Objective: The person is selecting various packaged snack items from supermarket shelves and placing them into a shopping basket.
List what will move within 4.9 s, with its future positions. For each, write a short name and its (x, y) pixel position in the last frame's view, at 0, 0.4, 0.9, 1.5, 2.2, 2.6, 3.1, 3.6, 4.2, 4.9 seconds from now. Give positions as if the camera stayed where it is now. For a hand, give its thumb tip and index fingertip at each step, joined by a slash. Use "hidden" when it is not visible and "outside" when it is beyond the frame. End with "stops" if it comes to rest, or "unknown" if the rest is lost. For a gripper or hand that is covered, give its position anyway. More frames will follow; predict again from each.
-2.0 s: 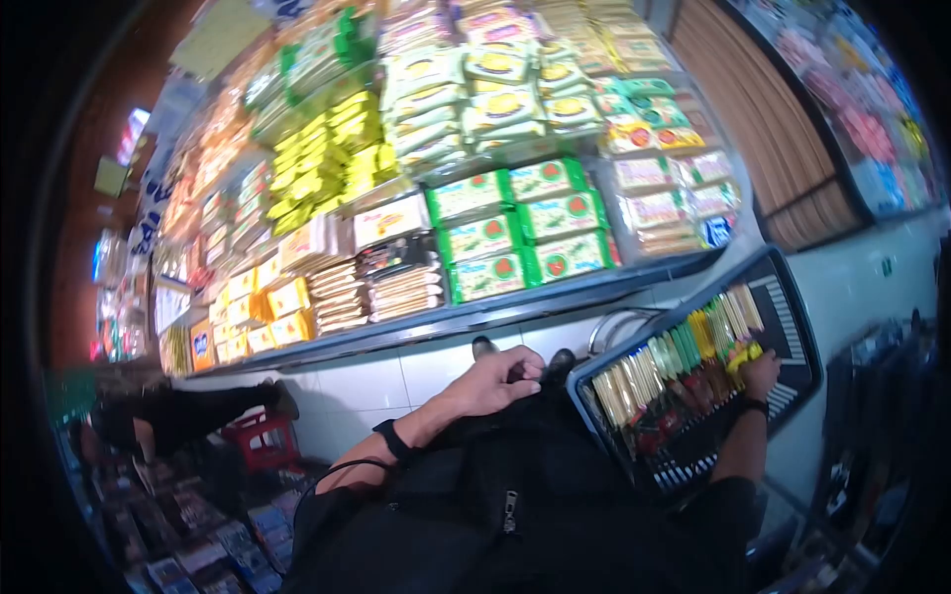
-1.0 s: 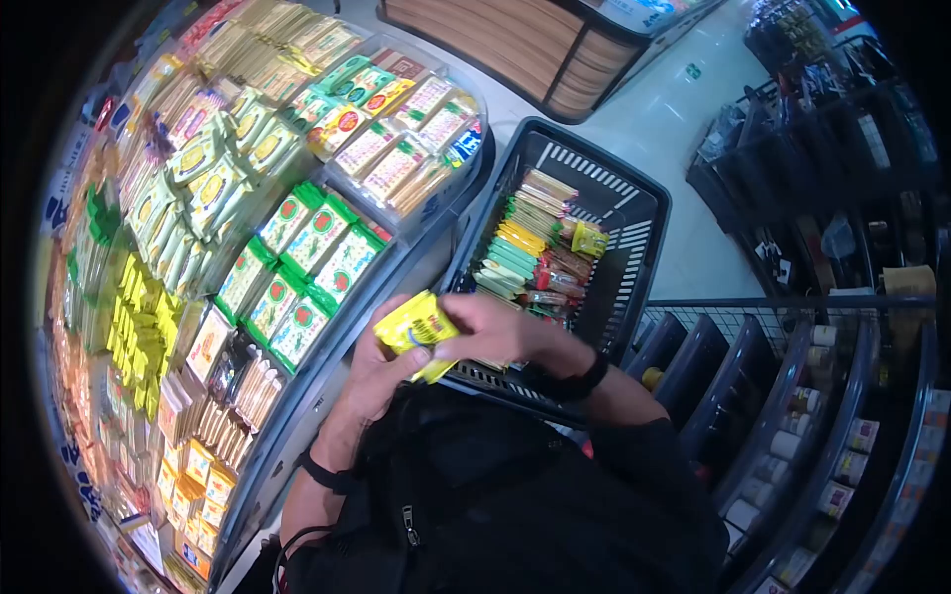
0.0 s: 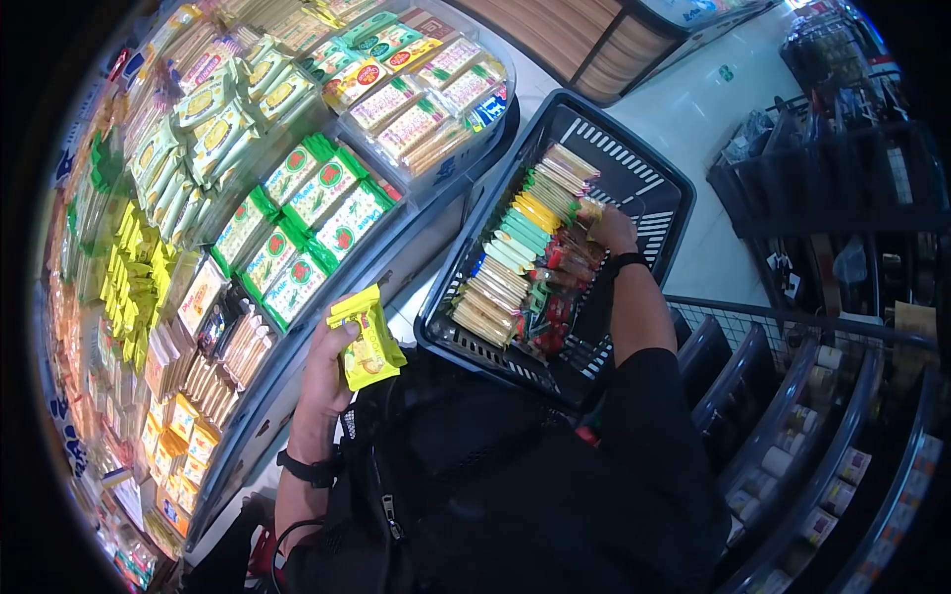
bunch of yellow snack packets: (366, 339) (354, 323) (321, 322) (251, 336) (114, 299) (132, 277) (143, 263) (101, 319) hidden hidden
yellow snack packet: (591, 217) (582, 197) (321, 333) (247, 355) (108, 305) (128, 280) (141, 263) (102, 319) hidden hidden
left hand: (355, 328)/(362, 295) (354, 315)/(348, 288) (300, 308)/(313, 289) (240, 338)/(240, 313) (159, 376)/(157, 343) (168, 409)/(174, 383) (183, 416)/(184, 390) (192, 412)/(199, 381) (310, 429)/(317, 402) (379, 417)/(383, 390)
right hand: (590, 226)/(607, 215) (580, 179)/(575, 180) (328, 301)/(336, 291) (257, 350)/(254, 303) (121, 299)/(96, 272) (146, 279)/(119, 268) (152, 271)/(132, 235) (119, 335)/(96, 307) (537, 296)/(540, 290) (561, 319)/(560, 303)

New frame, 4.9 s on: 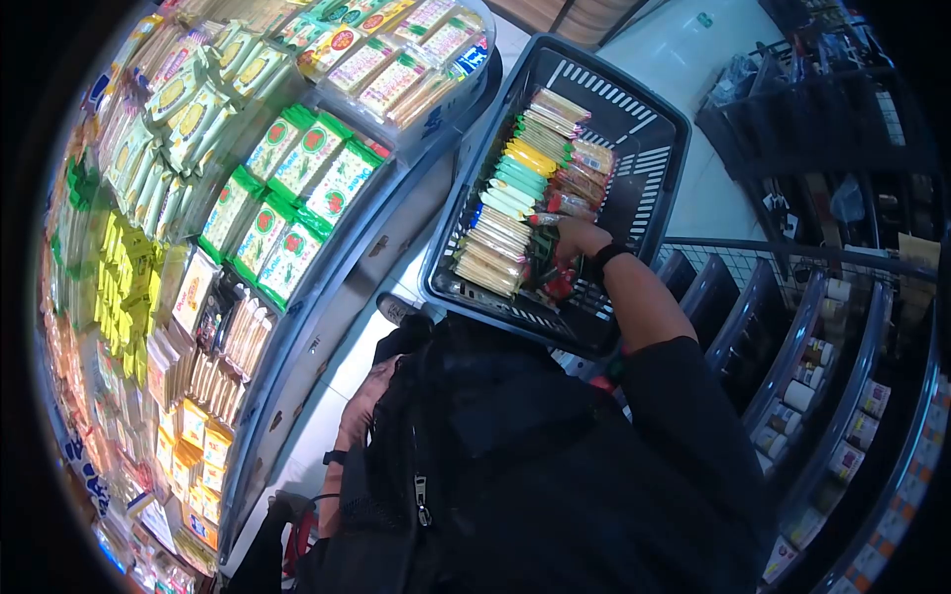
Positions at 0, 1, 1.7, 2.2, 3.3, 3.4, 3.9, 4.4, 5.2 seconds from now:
bunch of red and green snack packets: (556, 276) (550, 284) (551, 282) (567, 239) (409, 307) (412, 310) (401, 320) (406, 319) (420, 310)
left hand: (392, 386)/(393, 357) (390, 360)/(404, 359) (362, 339)/(373, 330) (363, 321)/(383, 288) (410, 297)/(436, 243) (400, 307)/(431, 246) (386, 325)/(417, 263) (394, 324)/(425, 264) (414, 312)/(436, 253)
right hand: (567, 264)/(564, 248) (551, 307)/(557, 288) (559, 303)/(560, 287) (566, 252)/(552, 223) (424, 346)/(415, 268) (444, 351)/(424, 267) (528, 268)/(538, 256) (532, 293)/(536, 272) (573, 229)/(583, 218)

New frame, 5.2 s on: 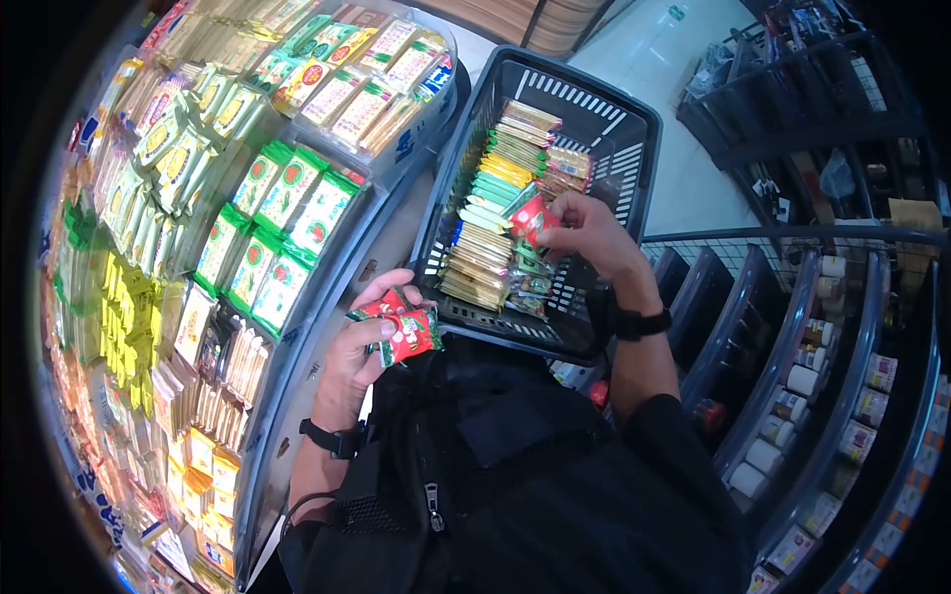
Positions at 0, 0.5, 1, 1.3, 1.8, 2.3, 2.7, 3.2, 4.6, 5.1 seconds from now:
black plastic shopping basket: (538, 200) (538, 200) (538, 200) (538, 200) (538, 200) (531, 202) (524, 205) (526, 205) (519, 193) (519, 193)
bunch of red and green snack packets: (400, 328) (402, 313) (408, 329) (415, 354) (524, 366) (500, 369) (456, 353) (461, 356) (620, 181) (619, 210)
red and green snack packet: (532, 217) (443, 299) (457, 317) (458, 351) (579, 340) (638, 295) (622, 302) (655, 263) (609, 150) (620, 176)
left hand: (390, 330)/(409, 273) (417, 316)/(417, 267) (426, 332)/(432, 284) (430, 366)/(444, 320) (529, 373)/(541, 332) (512, 376)/(509, 334) (474, 362)/(463, 321) (484, 357)/(458, 326) (644, 170)/(584, 148) (652, 210)/(570, 185)
right hand: (541, 236)/(551, 224) (445, 317)/(445, 294) (446, 345)/(452, 313) (441, 376)/(452, 337) (568, 361)/(571, 339) (624, 300)/(623, 290) (601, 312)/(599, 304) (649, 286)/(653, 272) (613, 149)/(591, 167) (628, 185)/(598, 191)

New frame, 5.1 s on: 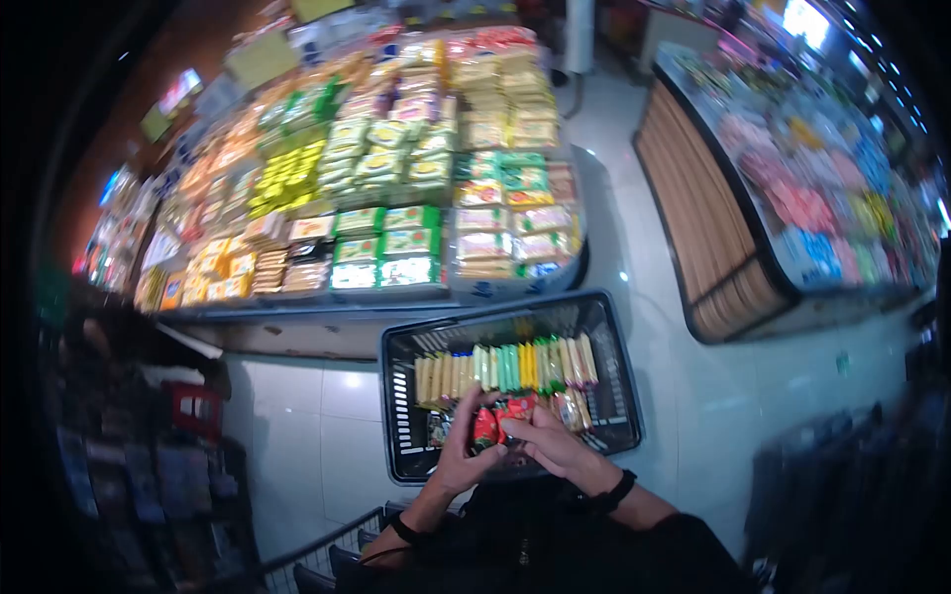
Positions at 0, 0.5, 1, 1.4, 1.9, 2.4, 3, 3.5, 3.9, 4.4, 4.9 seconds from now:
bunch of red and green snack packets: (484, 426) (569, 403) (725, 316) (722, 243) (668, 159) (675, 101) (665, 69) (621, 43) (593, 39) (590, 22) (562, 8)
red and green snack packet: (516, 414) (598, 384) (741, 304) (729, 246) (681, 160) (678, 111) (682, 74) (633, 48) (599, 39) (595, 18) (566, 8)
left hand: (505, 450)/(477, 385) (587, 424)/(557, 371) (743, 330)/(710, 293) (729, 241)/(708, 232) (677, 160)/(665, 156) (668, 90)/(669, 99) (661, 65)/(661, 65) (618, 39)/(615, 41) (593, 36)/(586, 38) (592, 20)/(583, 20) (563, 5)/(557, 6)
right hand: (507, 420)/(496, 409) (606, 386)/(574, 385) (750, 292)/(722, 297) (734, 234)/(715, 237) (684, 154)/(670, 156) (678, 104)/(668, 107) (684, 70)/(677, 72) (636, 44)/(629, 47) (599, 35)/(593, 39) (594, 15)/(588, 20) (565, 4)/(558, 10)

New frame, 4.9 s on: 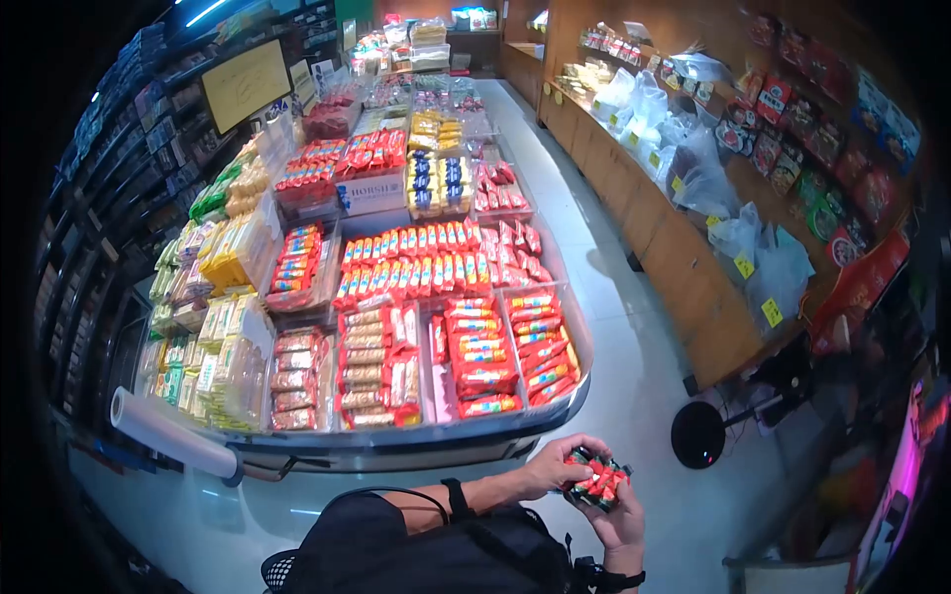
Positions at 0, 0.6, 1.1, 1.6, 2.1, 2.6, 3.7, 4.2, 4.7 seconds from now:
bunch of red and green snack packets: (584, 472) (641, 391) (686, 351) (654, 259) (592, 199) (571, 151) (485, 103) (470, 112) (470, 110)
red and green snack packet: (608, 483) (669, 387) (711, 344) (676, 242) (609, 190) (584, 145) (494, 97) (476, 109) (477, 101)
left hand: (593, 474)/(607, 453) (653, 383)/(646, 368) (696, 333)/(687, 330) (661, 245)/(655, 249) (599, 185)/(591, 192) (577, 142)/(571, 143) (490, 96)/(484, 98) (476, 106)/(472, 108) (476, 104)/(470, 106)
right hand: (625, 478)/(604, 460) (682, 377)/(658, 373) (719, 331)/(699, 330) (683, 231)/(668, 234) (612, 179)/(600, 184) (583, 136)/(576, 141) (494, 90)/(490, 94) (478, 105)/(476, 107) (479, 99)/(473, 95)

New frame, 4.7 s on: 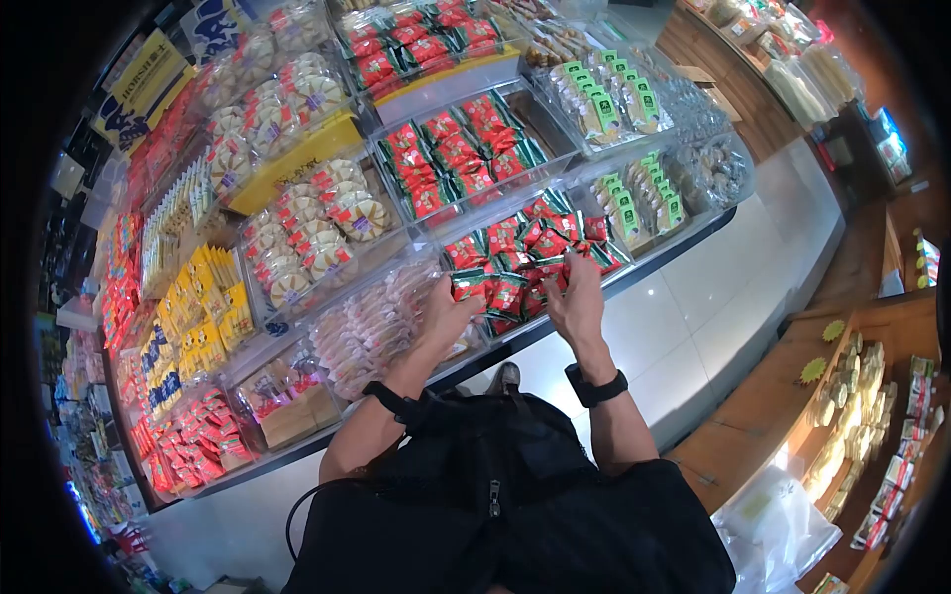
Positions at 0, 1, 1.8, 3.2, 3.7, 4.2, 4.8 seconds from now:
red and green snack packet: (556, 275) (524, 285) (516, 286) hidden hidden hidden hidden
left hand: (482, 297)/(477, 280) (477, 301)/(467, 267) (419, 415)/(414, 399) (378, 574)/(378, 573) (352, 585)/(351, 584) (301, 590)/(304, 589) (262, 581)/(264, 581)
right hand: (550, 283)/(568, 253) (525, 298)/(530, 271) (510, 318)/(507, 309) (268, 518)/(256, 506) (238, 497)/(232, 487) (212, 527)/(208, 523) (172, 520)/(167, 515)

